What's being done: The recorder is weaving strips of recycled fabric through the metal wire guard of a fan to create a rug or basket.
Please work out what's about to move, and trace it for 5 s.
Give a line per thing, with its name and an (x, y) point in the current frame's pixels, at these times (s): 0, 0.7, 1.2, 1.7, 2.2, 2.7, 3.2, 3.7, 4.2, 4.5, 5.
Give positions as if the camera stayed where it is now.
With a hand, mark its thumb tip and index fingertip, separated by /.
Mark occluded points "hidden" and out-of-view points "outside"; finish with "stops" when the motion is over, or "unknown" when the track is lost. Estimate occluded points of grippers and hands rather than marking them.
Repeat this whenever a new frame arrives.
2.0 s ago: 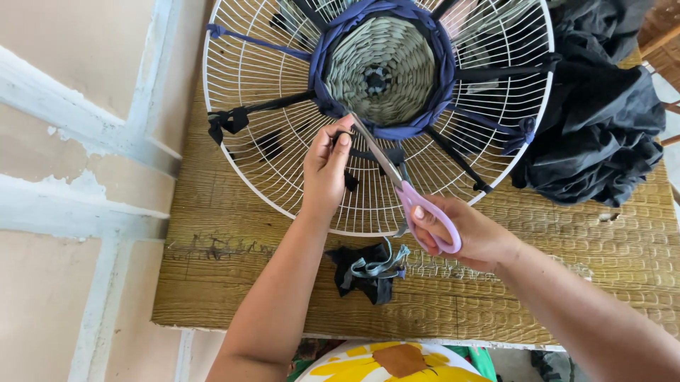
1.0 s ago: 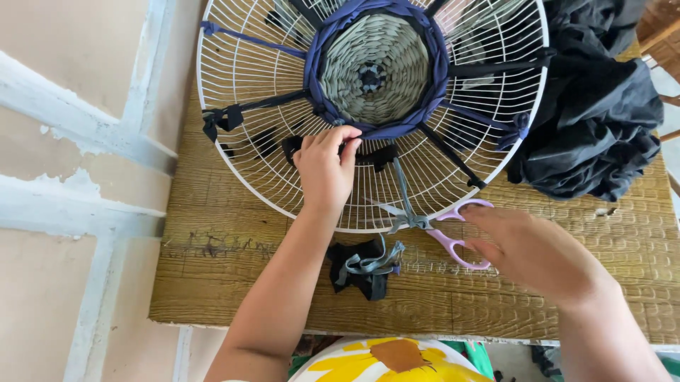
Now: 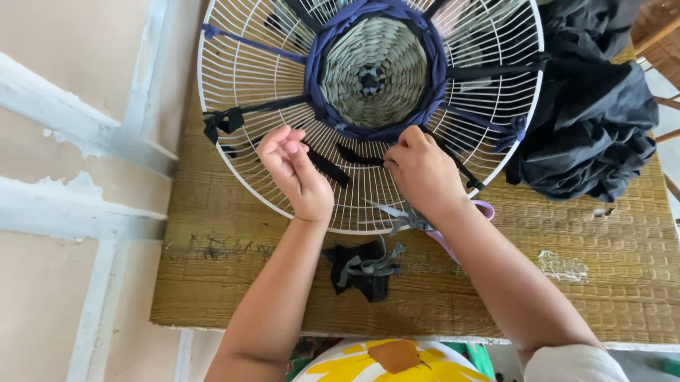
black fabric strip: (324, 164) (324, 167) (289, 155) (282, 141) stops
black fabric strip: (363, 158) (454, 193) (435, 177) (307, 155) stops
gray-blue fabric strip: (410, 216) (410, 216) (410, 216) (379, 216) (406, 202) (378, 208) (400, 202) (381, 187) (380, 180) (387, 178) (384, 171)
left hand: (296, 145)/(292, 131) (277, 147)/(288, 129) (328, 153)/(330, 150) (370, 182)/(367, 191) (367, 178)/(374, 183) (369, 176)/(368, 175) (382, 144)/(379, 150) (376, 154)/(369, 143) (376, 146)/(381, 153) (370, 148)/(373, 156) (380, 148)/(378, 146)
right hand: (386, 168)/(388, 158) (445, 157)/(445, 156) (416, 166)/(406, 156) (391, 208)/(388, 199) (444, 151)/(434, 165) (376, 191)/(385, 187) (450, 135)/(443, 143) (389, 176)/(388, 169) (387, 143)/(390, 139) (379, 145)/(394, 152) (391, 141)/(392, 137)

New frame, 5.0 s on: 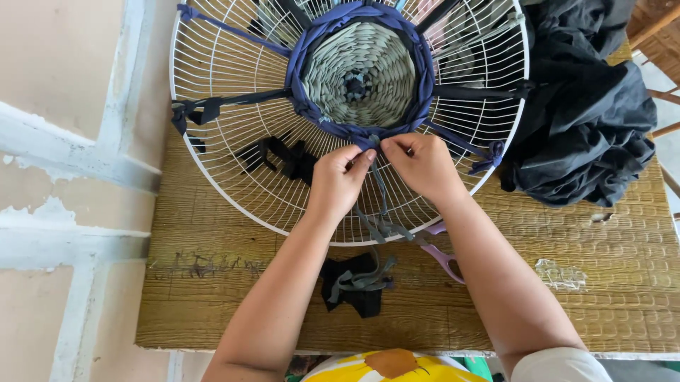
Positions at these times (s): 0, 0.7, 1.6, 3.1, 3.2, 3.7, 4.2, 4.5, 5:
gray-blue fabric strip: (379, 186) (383, 168) (372, 178) (370, 167) (368, 166) (372, 170) (351, 185) (372, 173) (361, 165)
left hand: (374, 155)/(372, 153) (371, 156)/(368, 159) (378, 184)/(368, 186) (378, 180)/(367, 183) (378, 178)/(368, 183) (359, 164)/(354, 155) (356, 153)/(371, 162) (375, 166)/(388, 150) (339, 141)/(345, 145)
right hand: (386, 148)/(386, 143) (426, 127)/(419, 134) (367, 173)/(369, 178) (388, 129)/(386, 134) (385, 157)/(383, 156) (393, 157)/(387, 161) (381, 188)/(364, 188) (386, 164)/(375, 166) (414, 131)/(409, 140)

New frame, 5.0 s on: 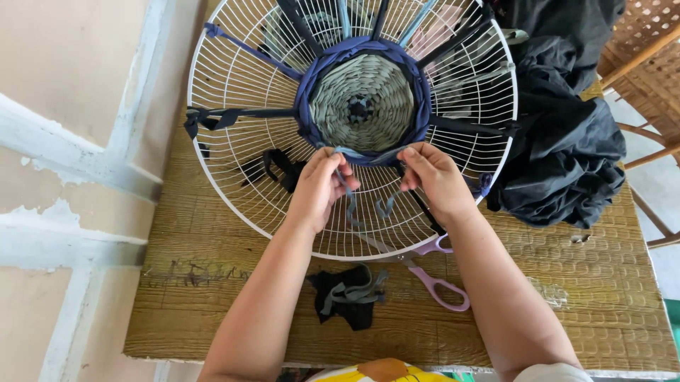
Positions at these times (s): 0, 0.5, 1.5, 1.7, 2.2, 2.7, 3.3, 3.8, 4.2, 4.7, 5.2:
gray-blue fabric strip: (359, 180) (369, 163) (384, 160) (385, 159) (369, 165) (369, 167) (372, 172) (360, 155) (362, 160) (362, 164) (368, 167)
left hand: (338, 157)/(344, 161) (378, 183)/(380, 187) (356, 164)/(352, 165) (344, 163)/(340, 164) (361, 174)/(354, 171) (360, 172)/(355, 170) (364, 179)/(373, 169) (353, 165)/(352, 175) (357, 165)/(365, 176) (361, 174)/(366, 181) (359, 174)/(362, 175)
right hand: (409, 149)/(404, 158) (405, 162)/(401, 126) (455, 131)/(447, 149) (487, 126)/(483, 145) (382, 171)/(385, 165) (386, 174)/(389, 176) (369, 206)/(372, 201) (423, 144)/(436, 137) (375, 175)/(372, 167) (378, 182)/(362, 167) (387, 177)/(388, 180)

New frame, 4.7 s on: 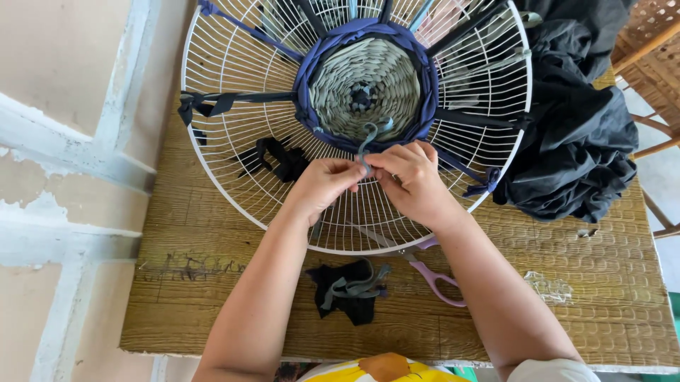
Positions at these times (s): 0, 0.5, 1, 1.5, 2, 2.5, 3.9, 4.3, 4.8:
gray-blue fabric strip: (364, 157) (371, 159) (385, 156) (379, 146) (365, 165) (360, 168) (369, 169) (370, 172) (364, 174)
left hand: (364, 167)/(368, 175) (361, 167)/(364, 168) (367, 166)/(369, 160) (347, 152)/(349, 155) (340, 142)/(346, 144) (318, 138)/(324, 139) (361, 165)/(358, 167) (368, 162)/(367, 168) (362, 160)/(360, 159)
right hand: (381, 175)/(365, 160) (391, 171)/(391, 174) (393, 159)/(401, 132) (432, 129)/(430, 139) (377, 180)/(380, 184) (374, 187)/(377, 191) (382, 170)/(386, 170) (375, 193)/(373, 184) (448, 288)/(449, 241)

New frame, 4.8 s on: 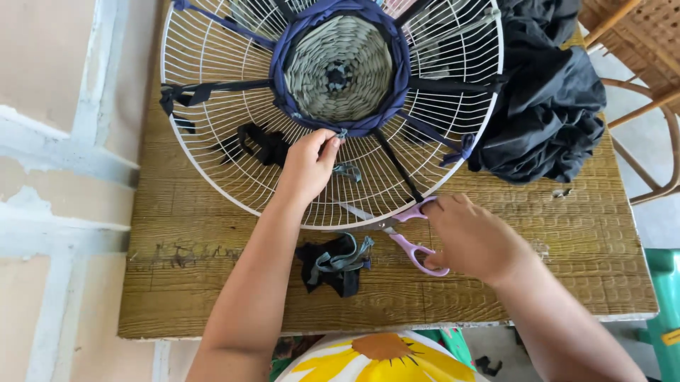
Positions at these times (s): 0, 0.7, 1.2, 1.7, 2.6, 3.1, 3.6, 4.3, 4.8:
lilac-handled scissors: (394, 230) (420, 184) (400, 158) (406, 156) (377, 152) (419, 98) (369, 129) (354, 136) (339, 129)
white wire fan guard with woven fabric basket: (337, 76) (337, 76) (337, 76) (337, 76) (337, 76) (337, 76) (337, 71) (316, 76) (315, 64)
gray-blue fabric strip: (341, 154) (335, 154) (324, 155) (320, 157) (316, 162) (325, 181) (298, 166) (259, 146) (259, 146)
long black fabric spoke strip: (398, 167) (398, 167) (398, 167) (398, 167) (398, 167) (398, 167) (398, 167) (398, 167) (329, 185)
left hand: (338, 140)/(336, 139) (332, 137)/(330, 138) (326, 129)/(327, 134) (333, 136)/(334, 145) (332, 143)/(336, 147) (333, 141)/(327, 132) (294, 139)/(299, 141) (350, 174)/(323, 186) (350, 160)/(337, 175)
right hand: (429, 262)/(428, 215) (436, 220)/(444, 214) (416, 169)/(430, 190) (431, 168)/(410, 173) (397, 175)/(399, 173) (431, 135)/(458, 116) (371, 165)/(400, 157) (366, 167)/(388, 150) (344, 202)/(341, 196)

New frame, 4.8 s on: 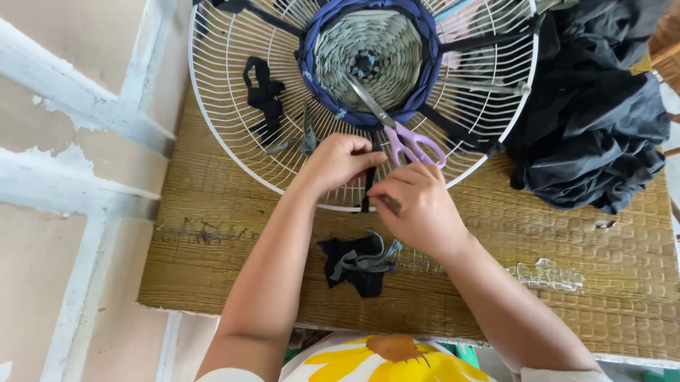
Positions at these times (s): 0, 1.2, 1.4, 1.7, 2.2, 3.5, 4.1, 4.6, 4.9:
long black fabric spoke strip: (370, 178) (366, 174) (359, 171) (360, 164) (365, 168) (358, 165) (370, 170) (372, 149) (369, 140)
left hand: (386, 158)/(370, 171) (379, 161)/(363, 162) (372, 151)/(363, 152) (365, 133)/(359, 137) (373, 140)/(360, 148) (359, 128)/(355, 130) (373, 142)/(366, 152) (363, 123)/(357, 130) (358, 126)/(357, 124)
right hand: (378, 198)/(376, 192) (362, 206)/(363, 200) (361, 208)/(358, 203) (365, 209)/(360, 197) (369, 205)/(367, 196) (365, 201)/(365, 193) (386, 159)/(388, 158) (377, 167)/(376, 167) (389, 150)/(382, 141)

